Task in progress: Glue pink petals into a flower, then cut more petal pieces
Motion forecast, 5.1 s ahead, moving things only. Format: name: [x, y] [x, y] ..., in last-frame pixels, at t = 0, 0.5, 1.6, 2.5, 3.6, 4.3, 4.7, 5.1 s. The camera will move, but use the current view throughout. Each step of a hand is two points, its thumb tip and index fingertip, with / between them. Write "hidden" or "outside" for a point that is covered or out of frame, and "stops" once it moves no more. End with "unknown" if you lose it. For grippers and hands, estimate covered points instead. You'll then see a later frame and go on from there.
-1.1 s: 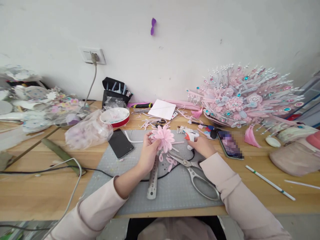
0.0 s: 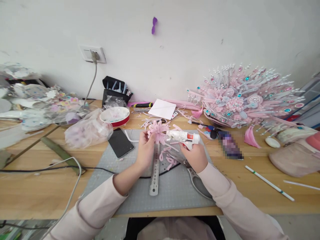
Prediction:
pink fabric flower: [158, 131] [159, 131] [160, 132] [161, 135] [166, 141] [172, 147] stops
white hot glue gun: [183, 137] [181, 136] [183, 135] [191, 133] [194, 132] stops
pink looped petal: [170, 159] [170, 159] [170, 159] [170, 159] [187, 137] [181, 140] hidden hidden
left hand: [154, 133]/[153, 132] [156, 133]/[154, 132] [157, 134]/[155, 133] [158, 135]/[155, 136] [164, 139]/[160, 139] [169, 144]/[166, 143] [171, 145]/[167, 144] [172, 146]/[167, 145]
right hand: [181, 143]/[181, 140] [184, 145]/[181, 140] [182, 142]/[181, 139] [187, 139]/[189, 142] [188, 137]/[186, 137] [183, 141]/[182, 143] [181, 143]/[181, 145] [180, 143]/[180, 146]

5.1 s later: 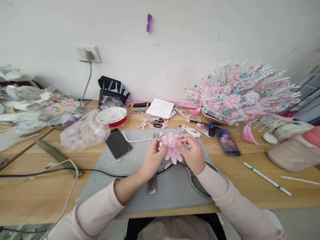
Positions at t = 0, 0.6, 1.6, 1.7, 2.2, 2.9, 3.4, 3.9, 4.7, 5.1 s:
pink fabric flower: [172, 147] [172, 147] [173, 147] [173, 147] [170, 142] [172, 146] [165, 139] [159, 134] stops
white hot glue gun: [191, 131] [191, 131] [191, 131] [191, 131] [191, 131] [191, 131] [191, 133] [188, 134] [181, 137] [181, 139]
left hand: [170, 145]/[165, 144] [169, 145]/[165, 145] [170, 145]/[165, 145] [169, 145]/[165, 145] [166, 143]/[163, 140] [171, 144]/[166, 139] [162, 138]/[159, 136] [155, 136]/[152, 133] stops
right hand: [178, 142]/[178, 145] [177, 142]/[178, 146] [178, 142]/[179, 146] [178, 142]/[178, 144] [180, 139]/[181, 135] [178, 141]/[177, 143] [187, 138]/[193, 138] unknown

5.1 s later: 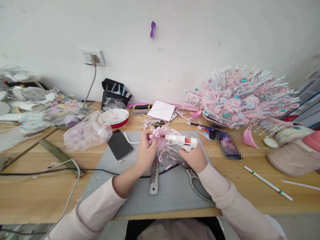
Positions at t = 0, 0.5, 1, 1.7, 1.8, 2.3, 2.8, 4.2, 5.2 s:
pink fabric flower: [160, 135] [160, 135] [155, 134] [157, 135] [157, 135] [157, 136] [167, 145] [171, 150] [169, 152]
white hot glue gun: [182, 141] [183, 140] [196, 130] [191, 135] stops
pink looped petal: hidden hidden [166, 150] [166, 150] [165, 150] [174, 141] [178, 134] [172, 141] hidden
left hand: [158, 136]/[155, 133] [157, 136]/[155, 134] [153, 136]/[149, 137] [154, 136]/[149, 136] [154, 136]/[149, 136] [155, 137]/[151, 135] [164, 142]/[162, 141] [170, 148]/[167, 145] [170, 145]/[166, 144]
right hand: [182, 149]/[181, 147] [181, 148]/[180, 145] [190, 133]/[189, 140] [170, 151]/[167, 150] [169, 150]/[167, 150] [173, 139]/[173, 142] [182, 133]/[178, 132] [176, 143]/[173, 144] [174, 143]/[172, 144]

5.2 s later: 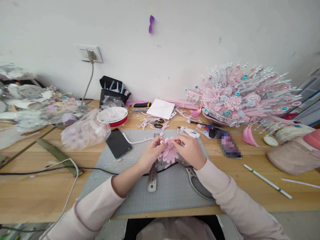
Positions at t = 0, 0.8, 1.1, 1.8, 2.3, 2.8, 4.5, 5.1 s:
pink fabric flower: [169, 151] [170, 148] [167, 141] [159, 133] [155, 131] stops
white hot glue gun: [190, 133] [190, 133] [191, 130] [193, 125] [191, 128] [177, 138] [196, 129] [196, 134]
left hand: [169, 144]/[165, 143] [168, 142]/[165, 143] [165, 140]/[161, 139] [157, 136]/[153, 128] [152, 135]/[152, 133] [157, 135]/[154, 133] [156, 136]/[154, 137] [157, 137]/[154, 138]
right hand: [174, 142]/[172, 143] [176, 138]/[173, 135] [182, 133]/[181, 135] [189, 134]/[192, 138] [183, 137]/[182, 139] [177, 144]/[174, 140] [190, 132]/[190, 138] [171, 151]/[171, 151]

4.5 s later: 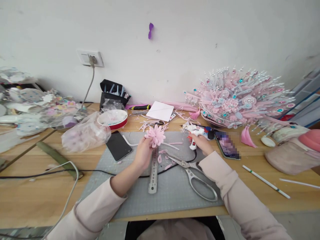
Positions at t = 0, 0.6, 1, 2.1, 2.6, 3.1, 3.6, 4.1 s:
pink fabric flower: [155, 135] [155, 134] [154, 134] [165, 142] [168, 147] [169, 149] stops
pink looped petal: [159, 159] [159, 159] [163, 155] [176, 142] [175, 142] hidden hidden hidden
left hand: [155, 138]/[154, 139] [156, 138]/[153, 140] [156, 138]/[152, 138] [164, 143]/[161, 140] [166, 144]/[165, 143] [169, 146]/[167, 144] stops
right hand: [189, 134]/[189, 140] [170, 152]/[171, 153] [159, 164]/[158, 161] [177, 142]/[176, 142] [177, 142]/[176, 143] [176, 143]/[174, 144] stops

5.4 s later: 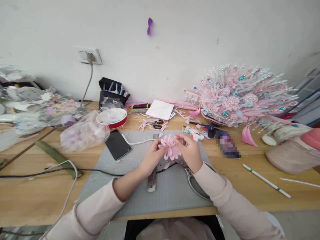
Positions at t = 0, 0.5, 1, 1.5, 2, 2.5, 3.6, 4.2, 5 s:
pink fabric flower: [170, 147] [161, 135] [159, 132] [157, 131] [158, 133] [163, 138] [169, 144] stops
pink looped petal: [167, 165] [167, 165] [167, 165] [167, 165] [166, 166] [174, 142] hidden hidden hidden
left hand: [169, 145]/[166, 144] [158, 136]/[157, 135] [157, 134]/[154, 133] [156, 135]/[151, 133] [158, 136]/[153, 131] [163, 140]/[161, 133] [167, 144]/[165, 142] [169, 146]/[167, 143] [170, 146]/[167, 143]
right hand: [176, 140]/[174, 136] [190, 136]/[198, 148] [191, 137]/[196, 147] [171, 156]/[169, 154] [166, 168]/[165, 170] [178, 143]/[174, 144] [177, 142]/[176, 146] stops

